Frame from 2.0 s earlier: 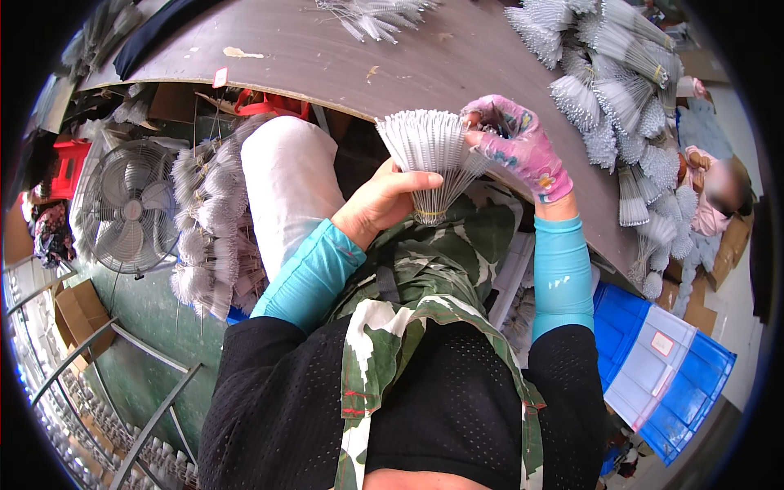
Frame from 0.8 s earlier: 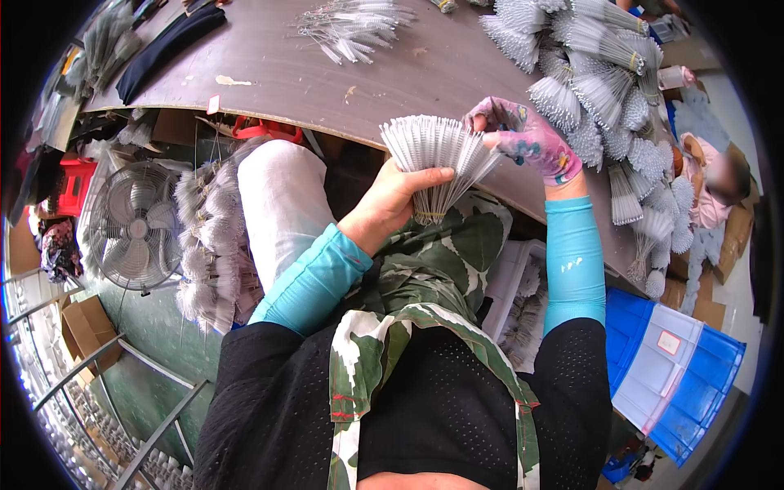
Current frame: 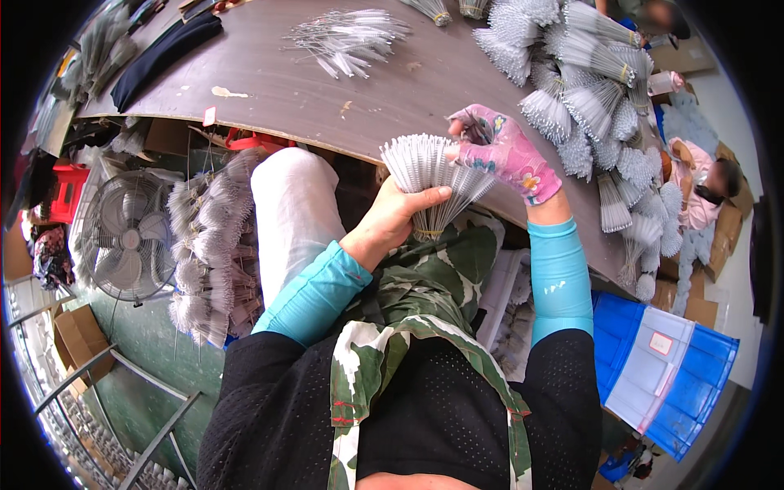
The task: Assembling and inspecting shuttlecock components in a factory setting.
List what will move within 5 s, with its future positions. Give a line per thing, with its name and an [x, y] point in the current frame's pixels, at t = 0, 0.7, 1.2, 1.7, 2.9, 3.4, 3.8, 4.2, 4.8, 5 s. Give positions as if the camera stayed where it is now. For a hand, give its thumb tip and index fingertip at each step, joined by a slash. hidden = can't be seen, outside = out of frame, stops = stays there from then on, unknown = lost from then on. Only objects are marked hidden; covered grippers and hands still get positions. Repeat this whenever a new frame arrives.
banded bundle of white brushes: [432, 175] [454, 176] [438, 169] [434, 175] [428, 171] [435, 167] [429, 168] [437, 172] [445, 173] [436, 160]
left hand: [447, 190]/[449, 164] [467, 199]/[468, 166] [458, 189]/[457, 154] [447, 196]/[452, 158] [449, 190]/[444, 156] [443, 184]/[440, 152] [454, 186]/[447, 153] [451, 195]/[450, 154] [454, 195]/[456, 159] [455, 185]/[449, 146]
right hand: [453, 154]/[453, 141] [477, 154]/[478, 145] [453, 149]/[455, 130] [468, 153]/[461, 138] [445, 149]/[443, 128] [466, 144]/[454, 127] [448, 143]/[455, 135] [451, 144]/[453, 133] [457, 152]/[459, 135] [444, 146]/[446, 116]

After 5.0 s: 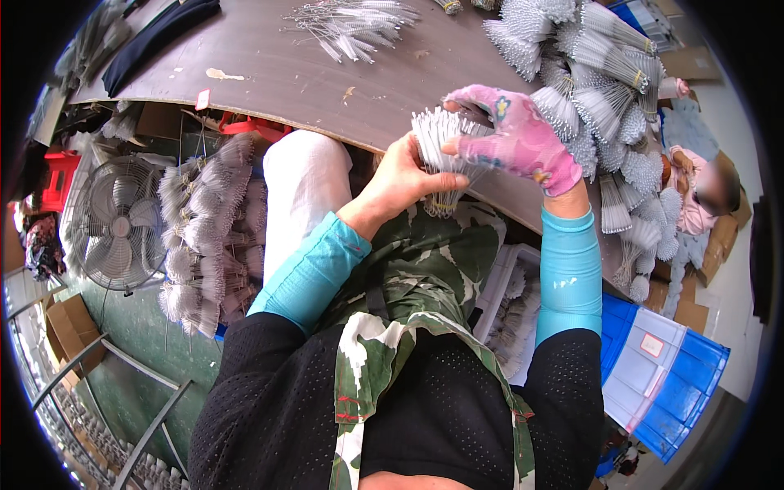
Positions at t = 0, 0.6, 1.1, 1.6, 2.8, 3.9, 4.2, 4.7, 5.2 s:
banded bundle of white brushes: [442, 153] [450, 145] [439, 146] [442, 147] [439, 156] [419, 148] [415, 145] [425, 153] [437, 158]
left hand: [461, 180]/[455, 139] [457, 173]/[450, 126] [452, 173]/[451, 137] [452, 173]/[454, 135] [416, 166]/[424, 163] [432, 169]/[420, 152] [423, 173]/[413, 152] [430, 173]/[422, 146] [441, 192]/[440, 166]
right hand: [454, 139]/[455, 107] [482, 124]/[470, 100] [468, 133]/[464, 105] [463, 131]/[464, 115] [477, 148]/[469, 127] [456, 162]/[470, 143] [446, 160]/[469, 138] [461, 164]/[473, 149] [455, 167]/[469, 153]

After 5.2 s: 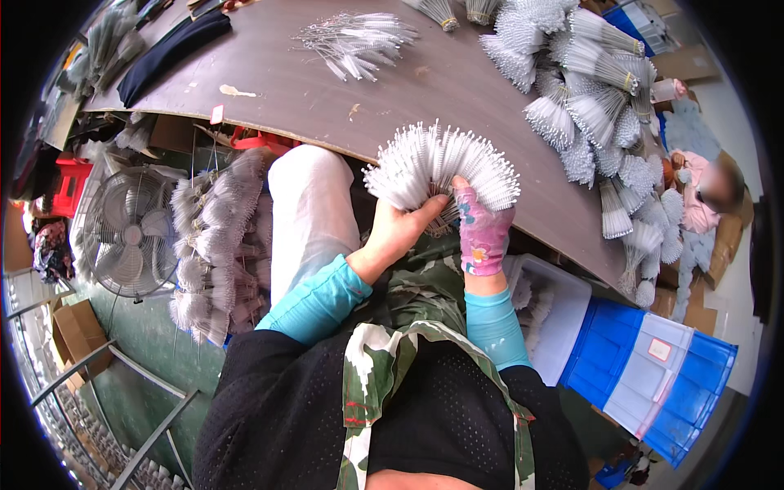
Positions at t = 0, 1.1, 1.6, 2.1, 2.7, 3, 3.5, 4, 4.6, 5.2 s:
banded bundle of white brushes: [440, 170] [460, 128] [468, 150] [467, 147] [452, 187] [450, 202] [446, 202] [550, 319] [470, 373] [473, 374]
left hand: [444, 202]/[443, 178] [474, 176]/[459, 122] [466, 179]/[463, 131] [464, 187]/[464, 131] [470, 235]/[470, 190] [452, 237]/[450, 219] [417, 248]/[438, 214] [478, 280]/[493, 254] [440, 243]/[446, 221] [430, 243]/[437, 222]
right hand: [456, 178]/[470, 165] [512, 184]/[534, 154] [484, 99]/[487, 90] [495, 71]/[495, 67] [459, 197]/[489, 153] [498, 222]/[505, 204] [447, 251]/[485, 211] [541, 332]/[548, 321] [445, 366]/[468, 357] [451, 362]/[471, 355]

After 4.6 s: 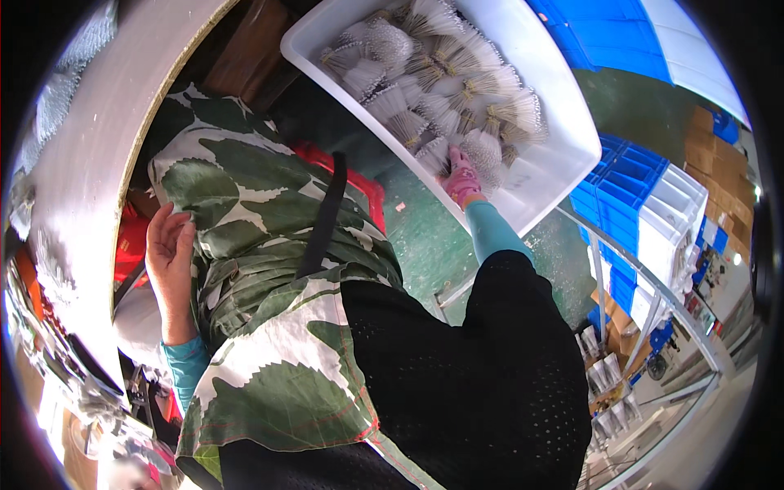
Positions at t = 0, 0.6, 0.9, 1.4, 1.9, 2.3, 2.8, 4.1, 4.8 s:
banded bundle of white brushes: [472, 156] [477, 152] [465, 133] hidden hidden hidden hidden hidden hidden
left hand: [186, 226]/[171, 204] [191, 227]/[175, 208] [189, 227]/[172, 209] [205, 215]/[188, 196] [189, 211]/[170, 195] [160, 235]/[157, 206] [117, 292]/[120, 258] [134, 301]/[139, 261] [134, 294]/[128, 264]
right hand: [439, 179]/[452, 143] [440, 167]/[454, 136] [469, 153]/[471, 137] unknown

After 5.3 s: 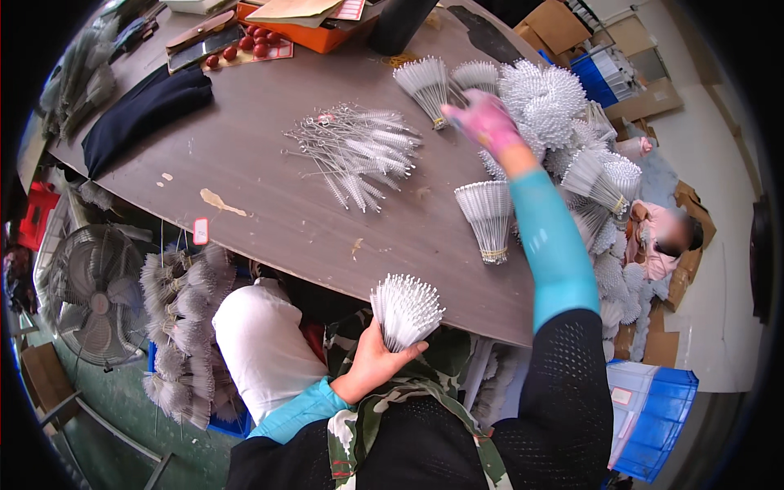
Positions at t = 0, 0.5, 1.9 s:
banded bundle of white brushes: [477, 81] [522, 121] [527, 234]
left hand: [424, 346]/[406, 308] [417, 343]/[401, 301] [420, 329]/[411, 294]
right hand: [446, 106]/[468, 98] [521, 127]/[518, 108] [401, 352]/[448, 307]

